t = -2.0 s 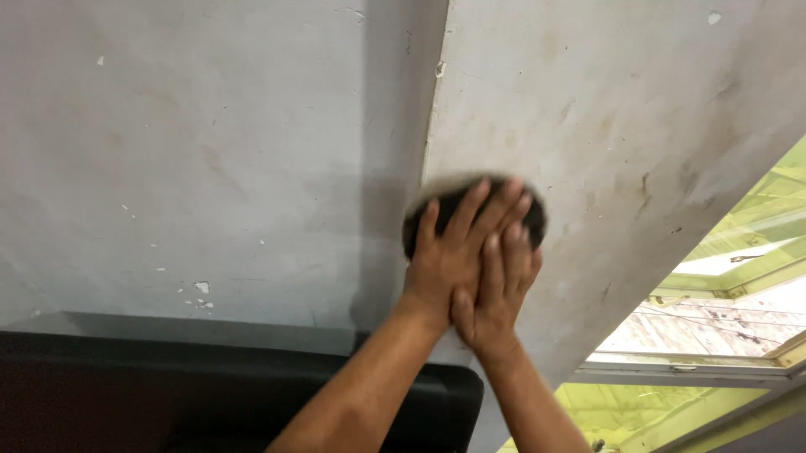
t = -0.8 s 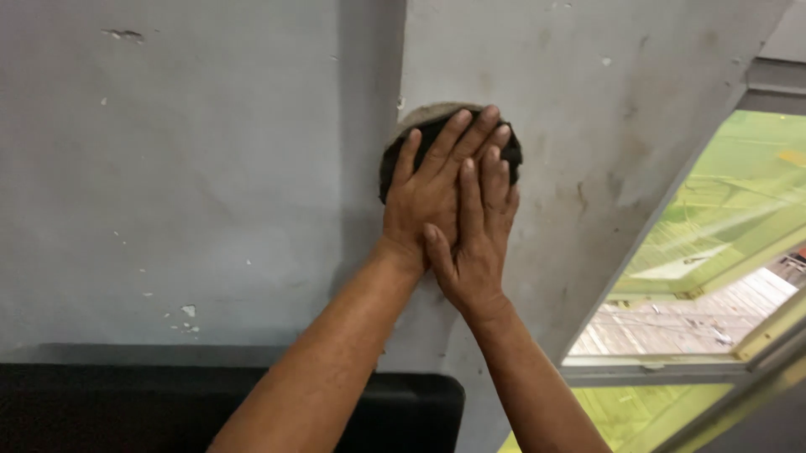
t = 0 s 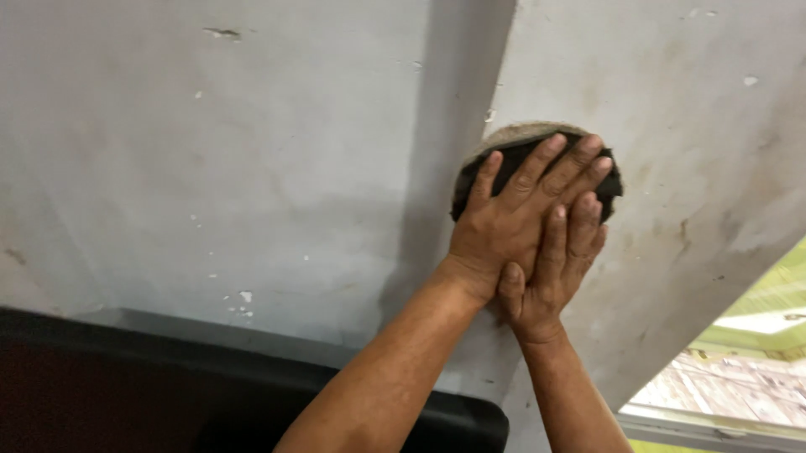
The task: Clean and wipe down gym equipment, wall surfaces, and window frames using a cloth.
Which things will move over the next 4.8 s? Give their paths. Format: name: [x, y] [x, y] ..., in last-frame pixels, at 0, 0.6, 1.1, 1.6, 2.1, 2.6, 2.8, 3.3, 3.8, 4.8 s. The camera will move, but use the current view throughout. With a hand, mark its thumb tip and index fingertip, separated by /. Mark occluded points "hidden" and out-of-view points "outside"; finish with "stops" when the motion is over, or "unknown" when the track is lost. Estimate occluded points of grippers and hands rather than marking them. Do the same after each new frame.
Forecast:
round black and beige cleaning cloth: [536, 174] [536, 187] [533, 199] [532, 201] [528, 202] [507, 283] [504, 292] [556, 252] [550, 283] [576, 285]
left hand: [594, 215]/[605, 157] [596, 225]/[601, 168] [596, 235]/[599, 176] [591, 236]/[597, 179] [587, 239]/[590, 186] [538, 310]/[554, 266] [517, 315]/[544, 280] [460, 274]/[491, 239] [545, 237]/[551, 184] [579, 301]/[592, 227]
right hand: [514, 261]/[561, 208] [522, 270]/[558, 217] [520, 279]/[553, 227] [516, 281]/[552, 230] [511, 282]/[548, 230] [489, 349]/[520, 312] [476, 374]/[512, 320] [504, 260]/[569, 216] [484, 296]/[524, 255] [518, 297]/[550, 261]

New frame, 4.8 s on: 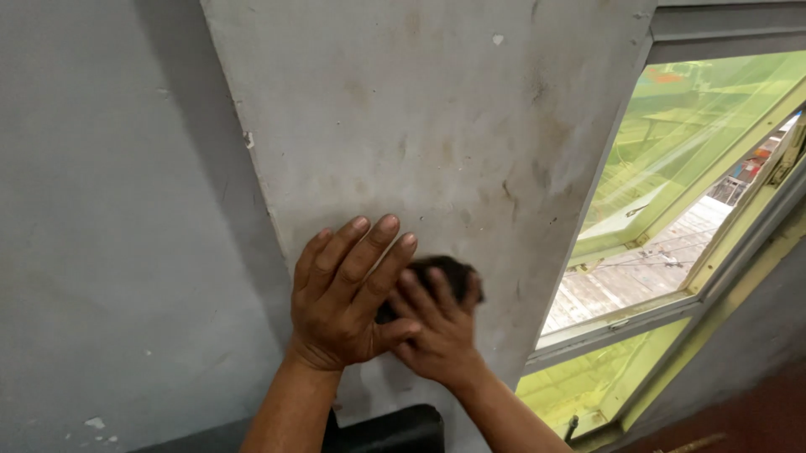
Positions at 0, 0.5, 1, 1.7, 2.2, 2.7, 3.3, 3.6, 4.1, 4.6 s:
round black and beige cleaning cloth: [435, 284] [470, 275] [554, 234] [607, 227] [611, 185] [620, 216] [635, 204] [571, 282] [580, 230] [506, 189]
left hand: [423, 320]/[410, 237] [431, 282]/[417, 227] [478, 277]/[465, 233] [624, 245]/[619, 222] [620, 241]/[618, 218] [629, 247]/[627, 215] [650, 273]/[632, 207] [659, 275]/[639, 205] [611, 300]/[608, 245] [550, 304]/[527, 241]
right hand: [390, 316]/[402, 271] [424, 303]/[449, 256] [538, 229]/[585, 192] [597, 234]/[606, 218] [600, 199]/[618, 189] [603, 224]/[621, 210] [618, 214]/[622, 191] [555, 297]/[564, 264] [534, 264]/[561, 233] [469, 227]/[471, 181]

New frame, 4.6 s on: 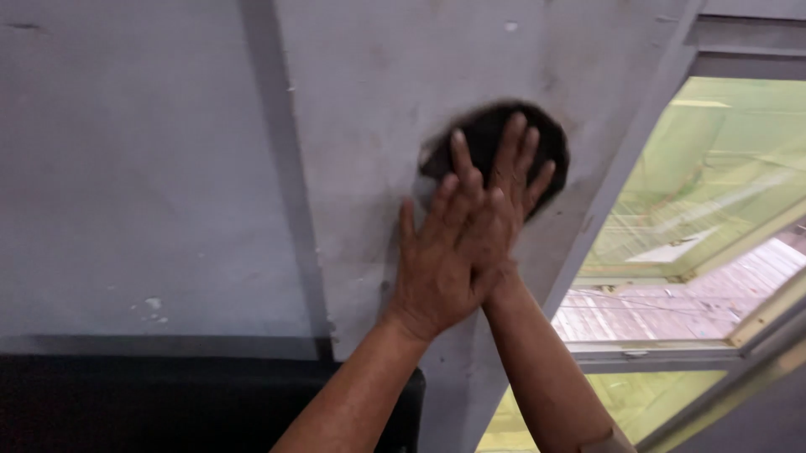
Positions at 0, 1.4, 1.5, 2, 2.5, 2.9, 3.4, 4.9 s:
round black and beige cleaning cloth: [496, 154] [143, 291] [162, 258] [240, 112] [253, 127] [251, 213] [237, 215] [148, 187]
left hand: [506, 262]/[493, 198] [135, 293]/[162, 280] [159, 263]/[184, 253] [244, 149]/[256, 117] [256, 154]/[266, 126] [257, 223]/[259, 191] [239, 227]/[266, 188] [216, 220]/[200, 182]
right hand: [456, 184]/[464, 140] [249, 184]/[220, 143] [243, 193]/[211, 154] [258, 180]/[257, 160] [247, 190]/[261, 149] [256, 177]/[257, 147] [247, 189]/[264, 150] [151, 199]/[140, 159]

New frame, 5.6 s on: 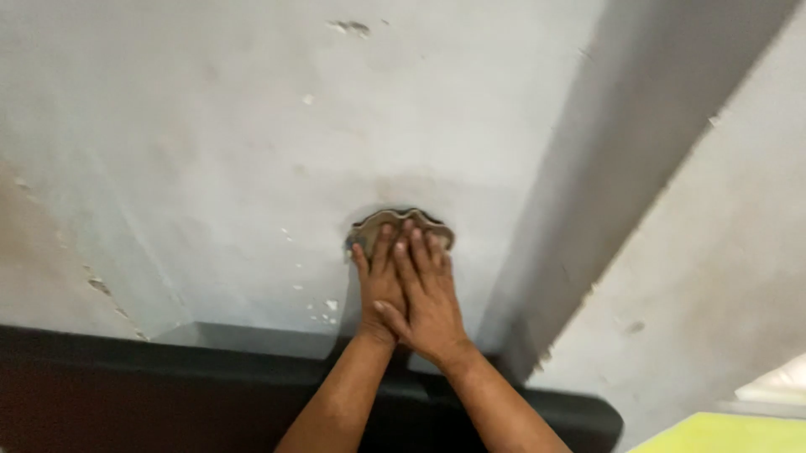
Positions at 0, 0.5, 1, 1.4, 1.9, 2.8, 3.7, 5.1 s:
round black and beige cleaning cloth: [401, 234] [558, 284] outside hidden hidden hidden hidden hidden
left hand: [480, 239]/[465, 202] [550, 325]/[549, 278] outside/[770, 412] outside outside outside unknown
right hand: [379, 303]/[403, 244] [480, 371]/[519, 313] outside outside outside outside unknown

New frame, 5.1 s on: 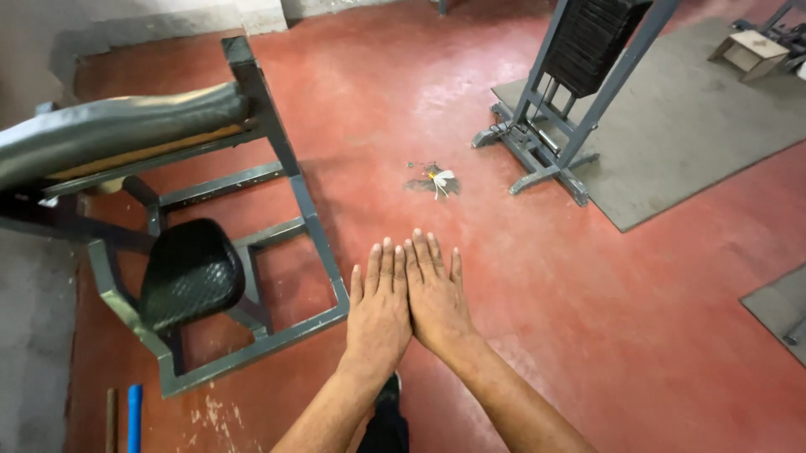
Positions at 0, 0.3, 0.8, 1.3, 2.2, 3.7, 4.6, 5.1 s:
round black and beige cleaning cloth: hidden hidden hidden hidden hidden hidden [89, 84] [21, 82]
left hand: [401, 295]/[398, 250] [405, 216]/[403, 175] [429, 121]/[423, 90] [409, 62]/[399, 38] [319, 19]/[308, 2] [180, 30]/[157, 23] [81, 88]/[50, 82] [13, 84]/outside
right hand: [412, 288]/[411, 241] [416, 213]/[414, 174] [436, 118]/[429, 88] [415, 63]/[405, 37] [325, 27]/[313, 9] [180, 35]/[153, 26] [85, 90]/[48, 83] [21, 92]/outside

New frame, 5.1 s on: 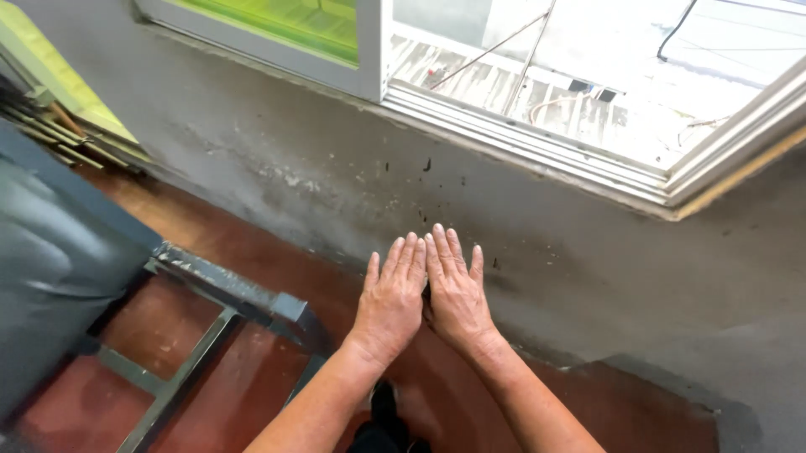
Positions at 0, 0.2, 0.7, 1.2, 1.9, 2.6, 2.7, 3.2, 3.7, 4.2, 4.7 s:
round black and beige cleaning cloth: [427, 296] [450, 266] [497, 199] [510, 136] [486, 126] [478, 129] [476, 126] [452, 122] [455, 134] [457, 128] [448, 119]
left hand: [414, 283]/[419, 241] [440, 251]/[442, 211] [496, 165]/[495, 153] [497, 133]/[497, 117] [516, 137]/[507, 116] [506, 144]/[492, 119] [506, 145]/[490, 119] [483, 132]/[466, 117] [474, 144]/[467, 119] [480, 143]/[471, 116] [457, 135]/[457, 111]
right hand: [429, 290]/[430, 238] [452, 262]/[452, 209] [503, 189]/[499, 165] [496, 171]/[502, 135] [498, 160]/[492, 137] [495, 162]/[482, 137] [493, 163]/[478, 137] [479, 159]/[464, 140] [484, 159]/[472, 135] [494, 149]/[479, 131] [473, 159]/[463, 122]

